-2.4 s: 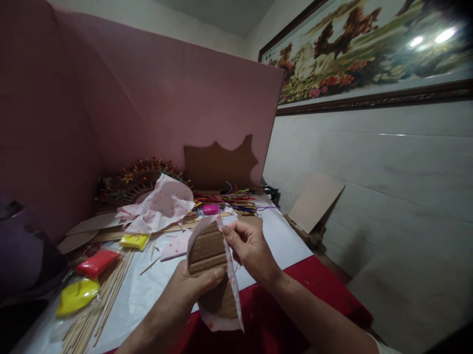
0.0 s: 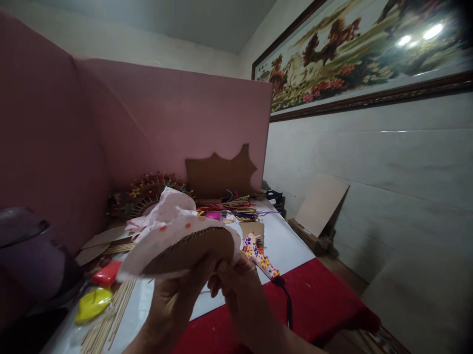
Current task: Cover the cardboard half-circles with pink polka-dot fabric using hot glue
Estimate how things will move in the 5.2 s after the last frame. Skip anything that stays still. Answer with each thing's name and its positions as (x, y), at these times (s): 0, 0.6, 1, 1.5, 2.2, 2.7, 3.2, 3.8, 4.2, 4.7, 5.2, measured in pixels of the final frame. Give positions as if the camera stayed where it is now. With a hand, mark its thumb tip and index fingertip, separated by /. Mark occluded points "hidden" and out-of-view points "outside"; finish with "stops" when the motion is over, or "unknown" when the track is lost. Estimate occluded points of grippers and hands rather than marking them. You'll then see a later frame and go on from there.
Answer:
cardboard half-circle with pink polka-dot fabric: (185, 248) (211, 262) (210, 290) (206, 289) (203, 286) (200, 283) (203, 282) (202, 282) (204, 283) (204, 289) (206, 292)
left hand: (213, 260)/(213, 265) (198, 235)/(203, 230) (215, 251)/(227, 252) (208, 248)/(215, 256) (208, 252)/(211, 256) (202, 251)/(205, 250) (202, 249)/(203, 247) (202, 253)/(201, 253) (199, 249)/(202, 248) (209, 257)/(214, 255) (208, 258)/(213, 255)
right hand: (219, 263)/(218, 265) (193, 325)/(198, 314) (226, 247)/(223, 246) (212, 260)/(220, 261) (212, 259)/(220, 259) (215, 252)/(219, 263) (211, 262)/(222, 268) (211, 264)/(224, 270) (212, 263)/(227, 269) (212, 266)/(227, 271) (218, 258)/(224, 271)

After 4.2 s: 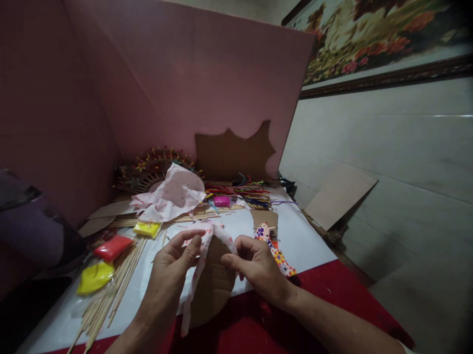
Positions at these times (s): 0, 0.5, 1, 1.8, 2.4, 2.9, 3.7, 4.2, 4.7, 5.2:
cardboard half-circle with pink polka-dot fabric: (210, 278) (211, 287) (212, 290) (218, 301) (219, 302) (218, 301) (219, 305) (213, 314) (216, 316) (217, 317)
left hand: (206, 238)/(209, 236) (219, 250)/(223, 247) (217, 250)/(222, 247) (231, 262)/(237, 266) (231, 260)/(239, 268) (234, 261)/(232, 281) (234, 263)/(240, 278) (226, 264)/(235, 259) (217, 254)/(226, 269) (218, 255)/(219, 269)
right hand: (221, 256)/(238, 263) (221, 259)/(238, 266) (228, 251)/(234, 265) (222, 254)/(227, 257) (223, 251)/(227, 255) (227, 246)/(231, 252) (236, 259)/(232, 254) (234, 289)/(212, 272) (228, 288)/(212, 277) (225, 281)/(212, 272)

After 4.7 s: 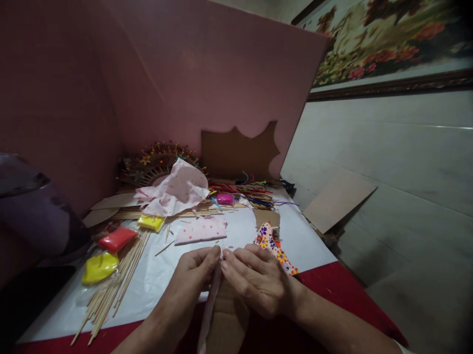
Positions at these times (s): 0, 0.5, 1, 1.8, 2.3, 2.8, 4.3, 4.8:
cardboard half-circle with pink polka-dot fabric: (225, 310) (226, 311) (228, 308) (235, 304) (241, 309) (233, 305) (229, 303) (226, 303)
floral hot glue gun: (272, 246) (272, 246) (272, 246) (272, 246) (272, 246) (272, 246) (271, 243) (284, 231)
left hand: (226, 249)/(233, 265) (226, 251)/(226, 264) (224, 249)/(231, 255) (225, 251)/(232, 252) (232, 260)/(234, 248) (231, 258)/(231, 238) (231, 261)/(234, 249) (229, 258)/(232, 247)
right hand: (237, 283)/(221, 271) (233, 276)/(221, 266) (222, 247)/(232, 259) (225, 254)/(231, 259) (228, 251)/(233, 258) (230, 247)/(234, 239) (268, 252)/(273, 238) (280, 243)/(281, 233)

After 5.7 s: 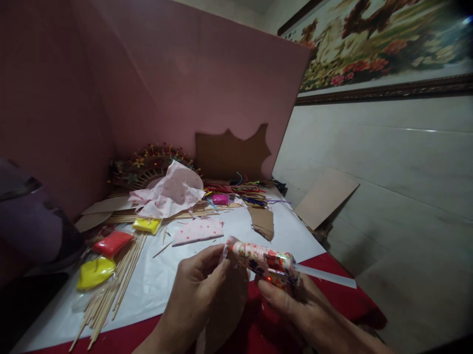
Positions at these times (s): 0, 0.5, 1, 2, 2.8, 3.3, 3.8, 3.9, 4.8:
left hand: (235, 260)/(243, 247) (237, 260)/(245, 261) (235, 258)/(242, 244) (236, 259)/(241, 242) (233, 259)/(236, 240) (236, 259)/(240, 242) (234, 257)/(237, 240) stops
right hand: (260, 280)/(243, 248) (259, 285)/(241, 258) (262, 282)/(245, 254) (267, 290)/(246, 260) (275, 291)/(251, 263) (268, 294)/(245, 267) (272, 298)/(248, 276) (272, 295)/(250, 275) (280, 328)/(253, 284)

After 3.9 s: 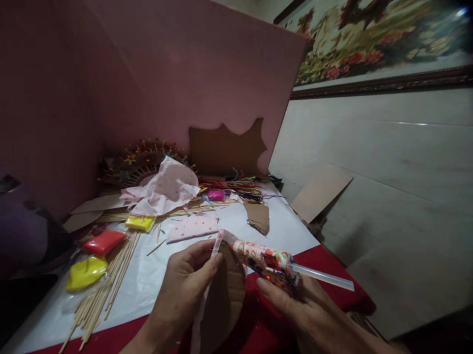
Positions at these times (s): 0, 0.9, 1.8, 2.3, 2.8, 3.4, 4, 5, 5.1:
cardboard half-circle with pink polka-dot fabric: (221, 294) (220, 292) (221, 293) (220, 293) (220, 290) (224, 292) (221, 297) (216, 306) (220, 302)
floral hot glue gun: (265, 262) (265, 263) (268, 266) (265, 263) (282, 218) (265, 225) stops
left hand: (226, 254)/(229, 236) (224, 253)/(228, 237) (224, 252)/(227, 238) (224, 251)/(229, 239) (221, 248)/(225, 237) (230, 255)/(234, 237) (233, 259)/(238, 244) (232, 261)/(236, 245) (230, 260)/(234, 243)
right hand: (264, 290)/(242, 271) (272, 322)/(246, 280) (277, 323)/(249, 280) (270, 305)/(243, 277) (280, 236)/(275, 232) (245, 233)/(237, 225) (229, 242)/(229, 248) (232, 273)/(217, 263) (245, 262)/(227, 260)

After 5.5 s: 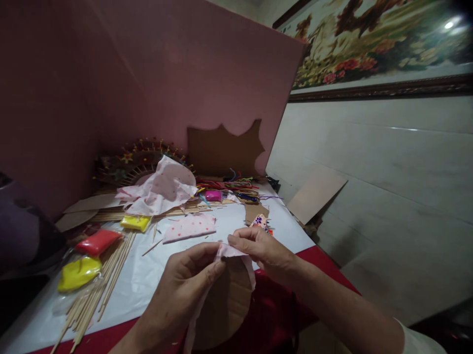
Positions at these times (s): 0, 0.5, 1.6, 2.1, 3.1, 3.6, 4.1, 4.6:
cardboard half-circle with pink polka-dot fabric: (225, 298) (228, 296) (224, 306) (226, 304) (224, 297) (223, 299) (234, 288) (236, 288)
left hand: (229, 262)/(235, 242) (227, 264)/(234, 247) (234, 267)/(236, 259) (234, 265)/(236, 253) (226, 256)/(227, 248) (224, 254)/(223, 250) (227, 251)/(228, 254) (231, 254)/(237, 262)
right hand: (228, 236)/(239, 255) (236, 237)/(241, 259) (231, 259)/(237, 262) (228, 245)/(233, 261) (232, 241)/(233, 259) (230, 251)/(236, 263) (243, 241)/(246, 253) (246, 245)/(237, 251)

